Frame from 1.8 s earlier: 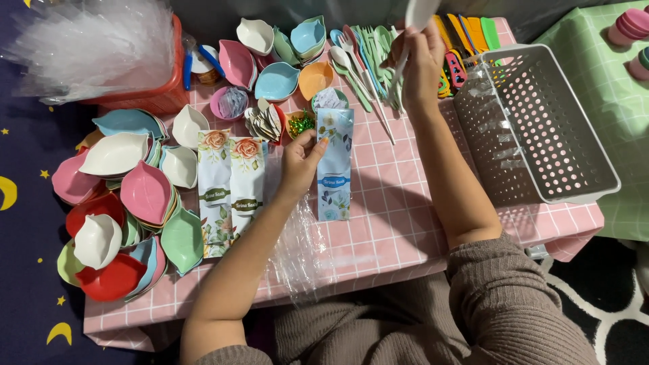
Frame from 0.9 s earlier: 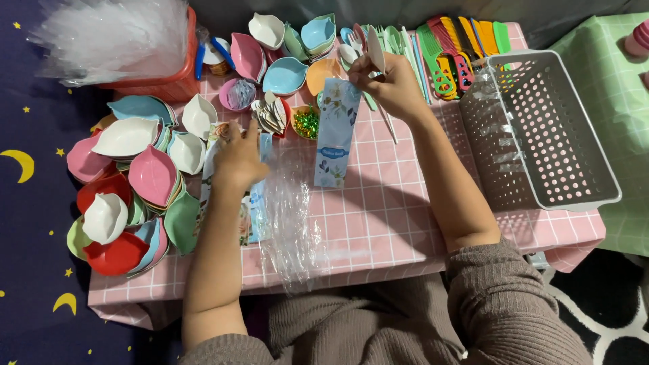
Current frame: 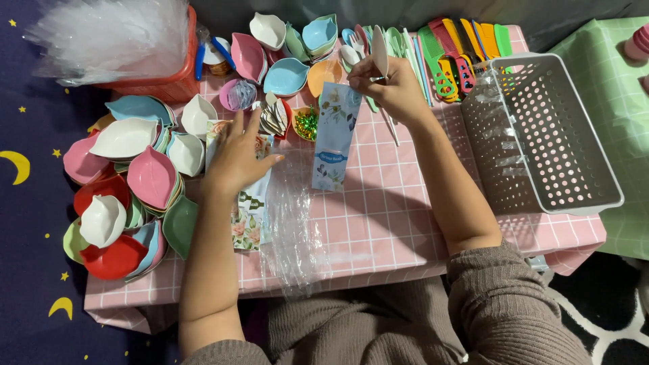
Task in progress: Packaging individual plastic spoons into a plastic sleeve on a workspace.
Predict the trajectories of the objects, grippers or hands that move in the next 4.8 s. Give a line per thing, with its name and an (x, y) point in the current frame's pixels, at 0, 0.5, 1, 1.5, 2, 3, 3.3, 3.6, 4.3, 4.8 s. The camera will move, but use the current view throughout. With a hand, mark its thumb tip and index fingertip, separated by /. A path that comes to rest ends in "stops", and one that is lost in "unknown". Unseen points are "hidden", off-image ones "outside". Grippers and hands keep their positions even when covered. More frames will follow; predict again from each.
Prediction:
blue floral sleeve: (335, 137) (332, 151) (336, 157) (341, 162) (345, 168) (346, 169) (347, 168) (346, 169) (350, 173) (341, 155)
white plastic spoon: (385, 81) (379, 86) (410, 53) (408, 49) (405, 47) (382, 66) (384, 64) (395, 59) (391, 68) (356, 91)
left hand: (280, 155)/(257, 107) (333, 150)/(313, 118) (332, 154)/(318, 124) (337, 158)/(325, 127) (341, 162)/(332, 132) (341, 163)/(332, 133) (342, 163)/(336, 134) (342, 164)/(340, 137) (346, 169)/(347, 142) (334, 153)/(334, 120)
right hand: (348, 82)/(352, 81) (337, 83)/(339, 75) (404, 43)/(399, 44) (416, 35)/(440, 13) (418, 31)/(448, 9) (386, 49)/(402, 22) (389, 44)/(407, 20) (402, 35)/(418, 18) (399, 42)/(412, 21) (357, 67)/(375, 40)

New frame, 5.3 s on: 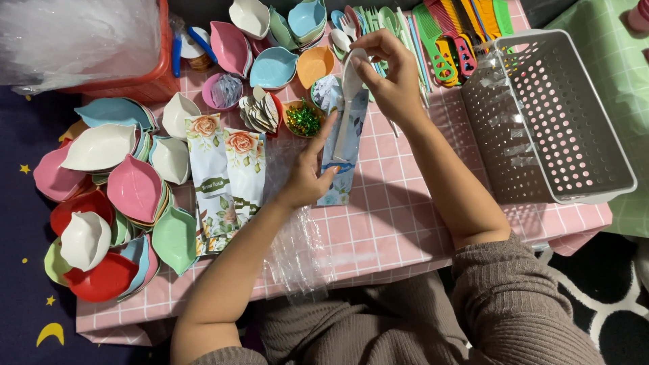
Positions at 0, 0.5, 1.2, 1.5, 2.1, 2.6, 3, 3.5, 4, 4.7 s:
blue floral sleeve: (343, 147) (346, 139) (338, 125) (335, 118) (337, 121) (332, 120) (331, 118) (336, 117) stops
white plastic spoon: (347, 103) (353, 98) (349, 98) (346, 101) (345, 101) (338, 108) (336, 112) (340, 117) stops
left hand: (337, 167)/(333, 113) (346, 180)/(344, 121) (328, 158)/(326, 112) (324, 153)/(305, 108) (326, 144)/(336, 130) (323, 141)/(330, 123) (323, 140)/(330, 124) (341, 167)/(325, 120) (328, 151)/(331, 124) (329, 146)/(334, 129)
right hand: (353, 58)/(353, 51) (364, 55)/(361, 45) (364, 53)/(370, 48) (363, 53)/(371, 51) (366, 53)/(367, 51) (345, 60)/(353, 57) (340, 67)/(347, 67) (339, 79)/(350, 71) (345, 78)/(358, 72) (352, 66)/(369, 57)

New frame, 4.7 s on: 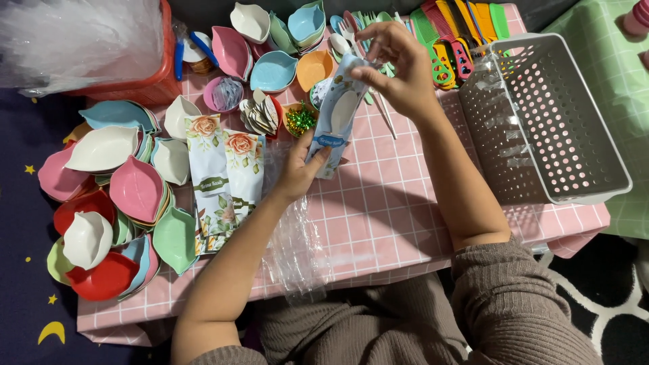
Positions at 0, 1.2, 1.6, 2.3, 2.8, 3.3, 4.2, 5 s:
blue floral sleeve: (338, 117) (315, 111) (317, 111) (316, 111) (323, 116) (333, 119) stops
white plastic spoon: (338, 124) (315, 122) (318, 119) (316, 118) (324, 125) (333, 128) stops
white plastic fork: hidden (356, 51) (359, 49) (365, 45) outside outside (361, 20) (347, 62)
left hand: (329, 148)/(334, 131) (307, 139)/(315, 122) (308, 136)/(315, 130) (309, 138)/(315, 124) (314, 142)/(320, 129) (320, 147)/(326, 134) stops
right hand: (350, 69)/(367, 60) (360, 59)/(358, 61) (352, 52)/(357, 45) (367, 47)/(361, 44) outside outside (355, 16)/outside (365, 10)/(375, 12)

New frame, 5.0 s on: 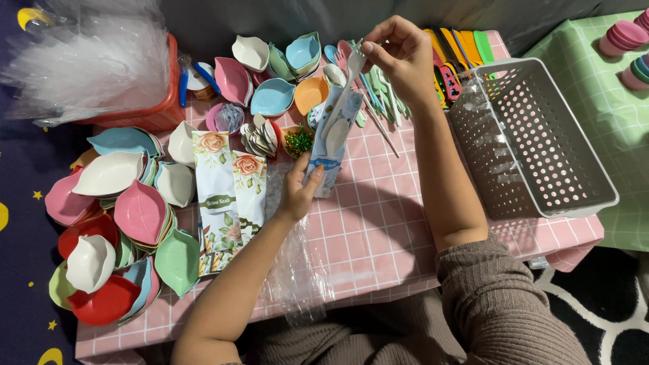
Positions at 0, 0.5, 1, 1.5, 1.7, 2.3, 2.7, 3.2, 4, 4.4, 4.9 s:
white plastic fork: (344, 91) (333, 110) (324, 119) (324, 119) (325, 119) (326, 115) (325, 117) (322, 127) (323, 133) (320, 134) (319, 141)
right hand: (359, 45)/(368, 46) (342, 68)/(352, 65) (332, 71)/(341, 70) (333, 75)/(345, 74) (333, 72)/(351, 65) (334, 74)/(341, 66) (329, 77)/(339, 75) (324, 85)/(331, 80) (322, 85)/(330, 82) (322, 78)/(331, 73) (322, 78)/(332, 79)

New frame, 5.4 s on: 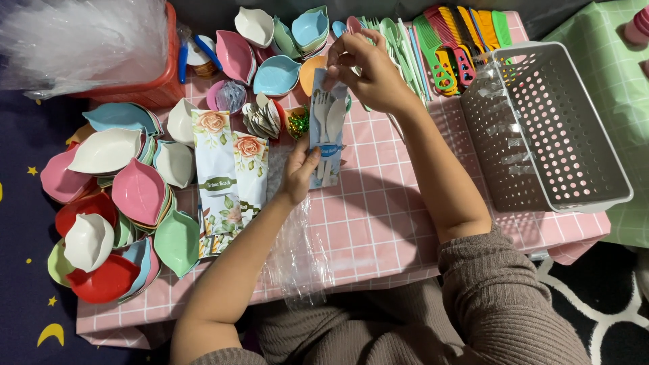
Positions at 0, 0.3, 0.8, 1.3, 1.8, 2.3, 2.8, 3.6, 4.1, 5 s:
blue floral sleeve: (328, 129) (331, 125) (330, 126) (329, 126) (328, 124) (325, 125) (327, 120) (335, 124) (321, 124) (315, 123)
white plastic fork: (322, 127) (325, 126) (324, 129) (322, 131) (321, 129) (318, 129) (320, 125) (327, 132) (317, 135) (311, 134)
left hand: (318, 151)/(325, 129) (320, 149)/(328, 129) (318, 149)/(329, 132) (327, 153)/(327, 133) (327, 153)/(328, 133) (326, 152)/(327, 134) (327, 152)/(333, 135) (328, 154)/(335, 138) (330, 150)/(331, 139) (322, 152)/(317, 126)
right hand: (327, 69)/(333, 65) (330, 77)/(341, 56) (338, 100)/(335, 88) (337, 59)/(329, 83) (329, 99)/(329, 91) (324, 104)/(328, 99) (329, 100)/(329, 90) (356, 64)/(364, 53) (376, 113)/(372, 92) (384, 109)/(388, 88)

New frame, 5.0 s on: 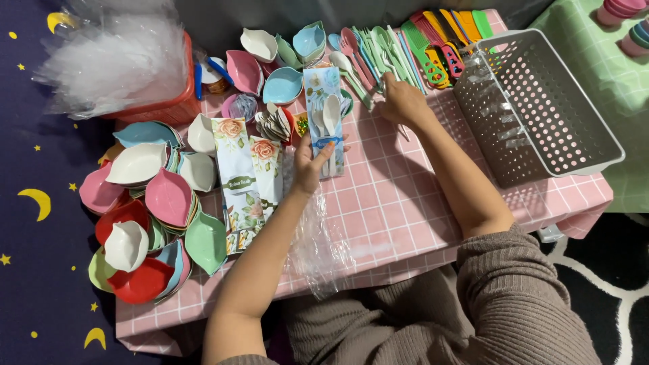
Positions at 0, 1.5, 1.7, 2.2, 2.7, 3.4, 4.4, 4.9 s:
blue floral sleeve: (324, 122) (337, 126) (339, 126) (338, 122) (336, 122) (332, 120) (330, 119) (326, 117)
white plastic chopsticks: (388, 106) outside (365, 14) (341, 44) (334, 79) (332, 96) (331, 100) (326, 108)
left hand: (333, 147)/(326, 125) (337, 147)/(340, 128) (337, 148)/(340, 129) (337, 145)/(340, 125) (337, 145)/(338, 124) (332, 143)/(330, 124) (327, 141)/(326, 120) (325, 139)/(325, 119)
right hand: (384, 108)/(385, 88) outside (363, 6)/outside (337, 46)/outside (332, 49)/(339, 23) (325, 50)/(320, 44) (324, 46)/(325, 44) (324, 61)/(313, 21)

